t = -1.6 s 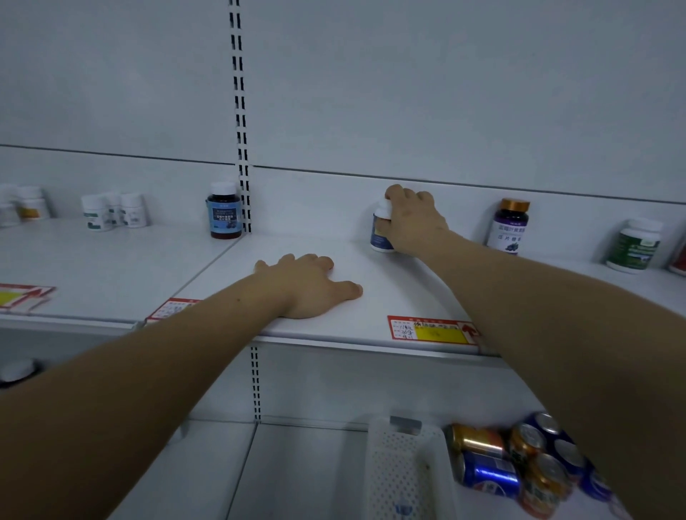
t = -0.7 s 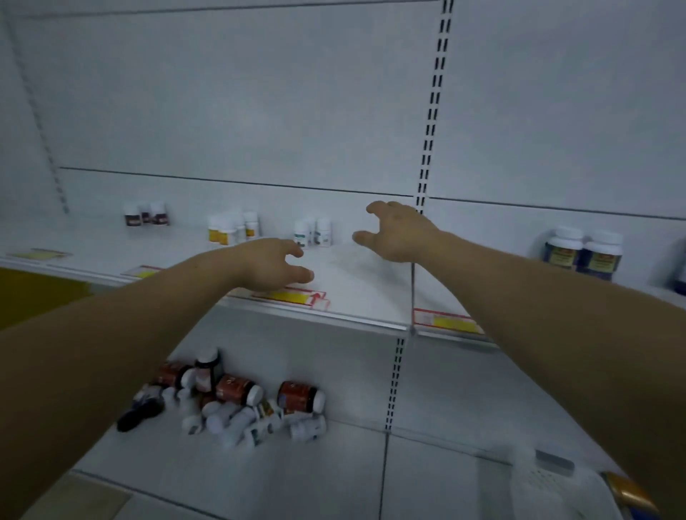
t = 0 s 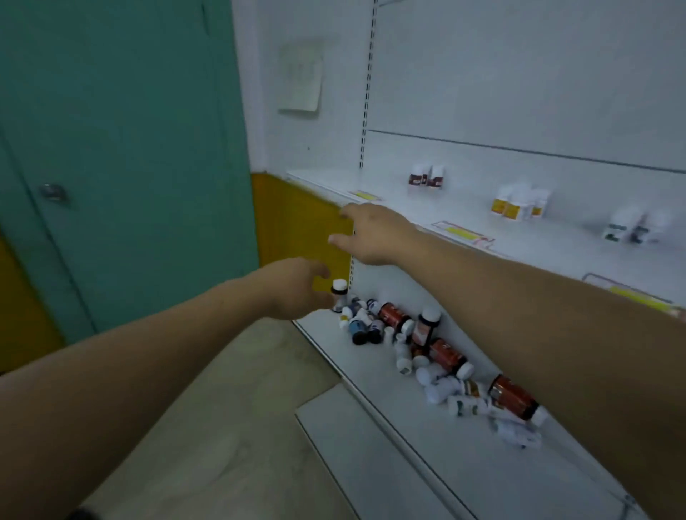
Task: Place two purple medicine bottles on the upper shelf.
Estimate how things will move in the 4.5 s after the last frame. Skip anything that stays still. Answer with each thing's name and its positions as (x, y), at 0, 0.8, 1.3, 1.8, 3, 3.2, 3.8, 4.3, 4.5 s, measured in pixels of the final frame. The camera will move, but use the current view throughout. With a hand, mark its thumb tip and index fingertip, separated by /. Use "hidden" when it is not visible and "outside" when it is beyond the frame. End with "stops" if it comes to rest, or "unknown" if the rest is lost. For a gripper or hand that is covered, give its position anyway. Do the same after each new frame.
brown bottle with light blue label and white cap: (358, 331) (358, 331) (358, 331) (355, 328) (315, 286) (310, 262) (430, 280) outside outside
purple bottle with gold cap: (375, 331) (375, 331) (375, 331) (377, 333) (344, 305) (343, 285) (533, 348) hidden hidden
left hand: (338, 297)/(327, 271) (310, 325)/(314, 312) (347, 325)/(349, 311) (356, 336)/(360, 328) (307, 287)/(322, 271) (301, 265)/(317, 242) (410, 294)/(444, 229) outside outside
right hand: (329, 235)/(341, 209) (344, 321)/(362, 314) (365, 324)/(373, 316) (370, 341)/(376, 329) (340, 299)/(338, 297) (334, 276)/(349, 261) (533, 326)/(560, 281) unknown

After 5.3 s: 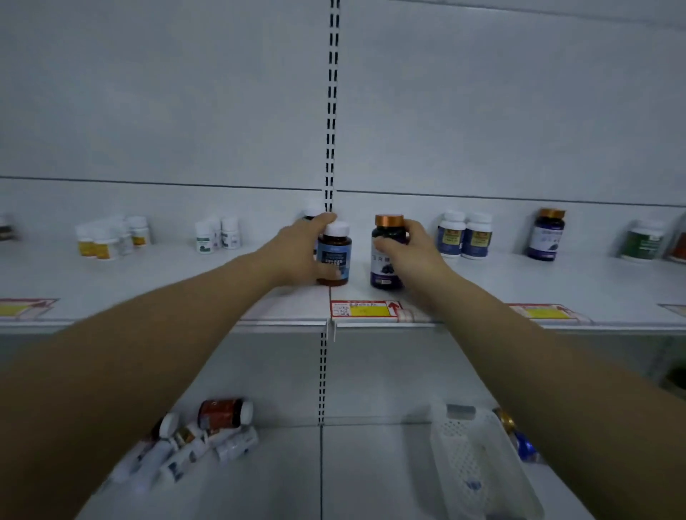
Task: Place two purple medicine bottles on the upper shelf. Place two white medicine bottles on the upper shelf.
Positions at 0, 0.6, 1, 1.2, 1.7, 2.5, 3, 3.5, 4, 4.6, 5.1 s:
brown bottle with light blue label and white cap: (333, 254) (335, 234) stops
purple bottle with gold cap: (388, 252) (389, 251) (389, 250) (393, 249) (522, 253) (614, 249) (579, 238) (591, 238) hidden hidden hidden
left hand: (343, 270)/(336, 212) (341, 248)/(326, 204) (338, 244)/(319, 194) (343, 241)/(329, 193) (484, 283)/(463, 259) (606, 289)/(561, 272) (601, 289)/(559, 270) (597, 273)/(557, 259) (312, 344)/(276, 308) outside outside
right hand: (376, 236)/(387, 220) (378, 249)/(388, 220) (380, 248)/(392, 220) (381, 246)/(397, 221) (508, 249)/(524, 228) (607, 248)/(611, 222) (573, 245)/(576, 222) (581, 221)/(592, 192) (297, 247)/(291, 206) outside (25, 478)/(40, 465)

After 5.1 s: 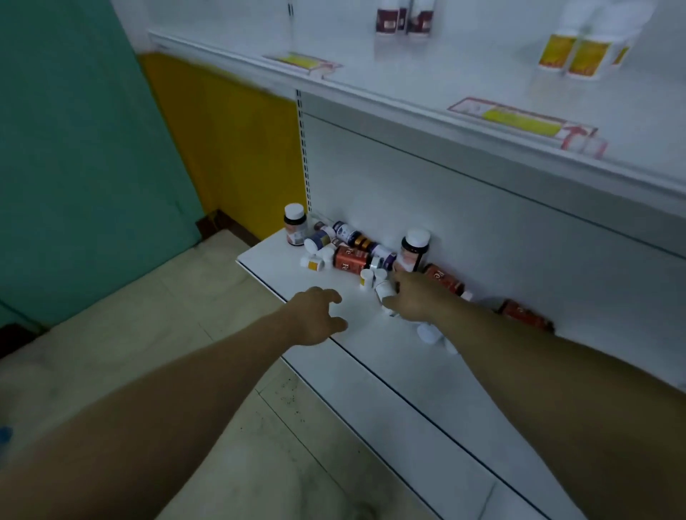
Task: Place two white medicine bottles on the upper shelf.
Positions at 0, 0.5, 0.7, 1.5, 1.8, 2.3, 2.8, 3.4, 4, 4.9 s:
small white bottle with yellow label: (367, 279) (362, 282) (360, 283) (353, 287) (334, 264) (320, 165) (466, 21) (539, 52) (557, 49) hidden
white bottle with orange and green label: (386, 295) (386, 295) (386, 295) (393, 321) (398, 305) (411, 211) (597, 21) (625, 64) (638, 65) hidden
left hand: (348, 321)/(339, 296) (352, 281)/(374, 264) (354, 285)/(379, 275) (352, 286)/(354, 288) (332, 260)/(348, 261) (320, 175)/(341, 107) (454, 59)/outside (535, 52)/(566, 2) (549, 48)/outside unknown
right hand: (383, 296)/(389, 290) (365, 315)/(385, 287) (370, 318)/(394, 298) (407, 306)/(404, 308) (413, 271)/(406, 272) (418, 142)/(389, 152) outside outside (624, 3)/outside unknown

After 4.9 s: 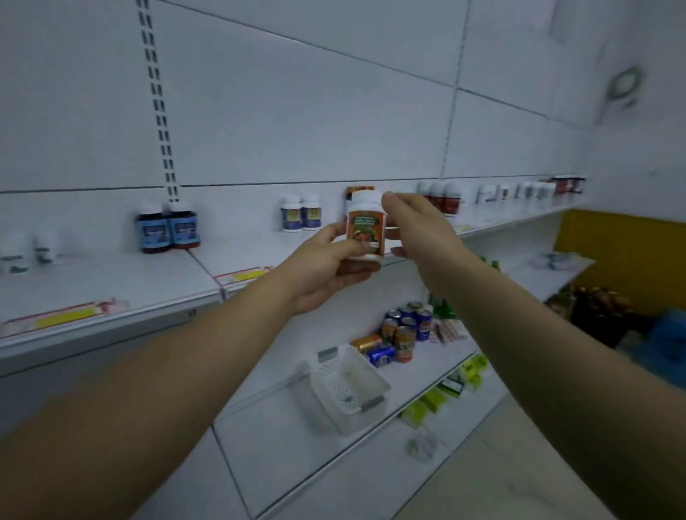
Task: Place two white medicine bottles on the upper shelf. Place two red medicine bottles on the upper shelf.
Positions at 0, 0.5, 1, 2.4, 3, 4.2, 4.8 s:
white bottle with orange and green label: (366, 226) (531, 224) (535, 196) (529, 197) (514, 193) hidden hidden
left hand: (368, 246)/(368, 229) (534, 239)/(526, 222) (538, 208)/(532, 199) (533, 202)/(527, 185) (517, 197)/(510, 182) (544, 198)/(530, 191) (579, 269)/(561, 267)
right hand: (383, 190)/(381, 201) (545, 199)/(545, 203) (546, 195)/(551, 195) (535, 201)/(530, 201) (525, 201)/(513, 200) (535, 184)/(517, 180) (579, 237)/(545, 229)

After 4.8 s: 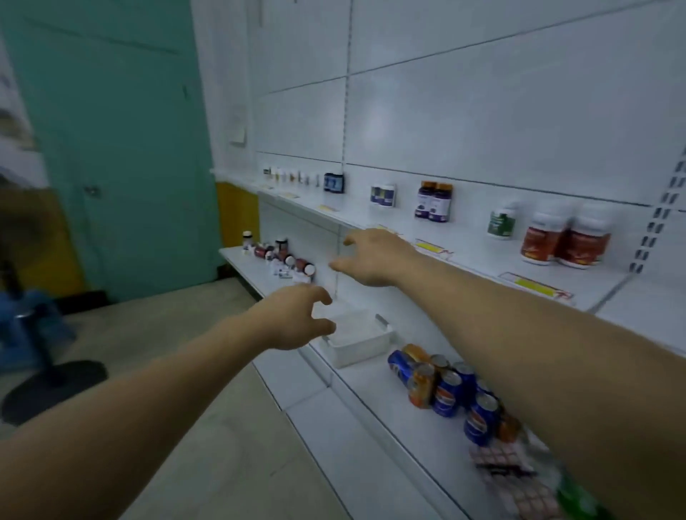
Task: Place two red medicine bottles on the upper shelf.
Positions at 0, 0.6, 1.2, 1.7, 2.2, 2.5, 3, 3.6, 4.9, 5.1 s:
red Fe bottle with white cap: (286, 258) (286, 258) (286, 258) (286, 258) (286, 257) (292, 265) (294, 258) (250, 234) (244, 264) (284, 292)
red Fe bottle with white cap: (304, 267) (304, 267) (304, 267) (304, 267) (304, 267) (307, 272) (293, 255) (254, 237) (211, 289) (244, 307)
left hand: (337, 324)/(331, 299) (262, 275)/(259, 267) (245, 254)/(248, 250) (260, 252)/(265, 249) (277, 253)/(284, 249) (281, 258)/(291, 250) (283, 252)/(286, 249) (237, 218)/(243, 220) (227, 230)/(238, 261) (273, 263)/(276, 284)
right hand: (328, 258)/(345, 239) (274, 257)/(284, 254) (263, 249)/(274, 253) (281, 249)/(287, 249) (294, 260)/(305, 258) (297, 268)/(307, 261) (283, 244)/(299, 243) (245, 217)/(257, 226) (203, 261)/(215, 265) (239, 279)/(249, 283)

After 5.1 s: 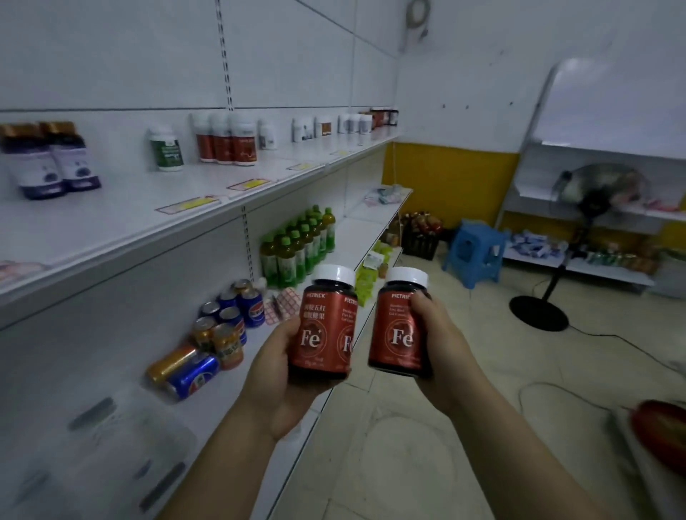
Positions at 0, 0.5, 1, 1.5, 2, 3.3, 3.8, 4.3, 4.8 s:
red Fe bottle with white cap: (325, 322) (403, 245) (457, 178) (429, 143) (420, 135) (414, 111) (398, 119) (387, 119) (383, 118)
red Fe bottle with white cap: (401, 322) (460, 263) (491, 182) (449, 144) (436, 131) (416, 112) (400, 115) (387, 119) (383, 118)
left hand: (306, 318)/(334, 316) (409, 250)/(404, 242) (456, 176)/(457, 179) (432, 138)/(428, 145) (416, 134)/(422, 132) (417, 109)/(415, 109) (405, 118)/(396, 113) (391, 119)/(387, 105) (388, 120)/(382, 105)
right hand: (405, 294)/(398, 289) (467, 244)/(468, 237) (498, 167)/(498, 162) (453, 133)/(452, 129) (439, 120)/(437, 119) (420, 104)/(417, 103) (405, 112)/(401, 106) (393, 118)/(388, 106) (388, 118)/(384, 106)

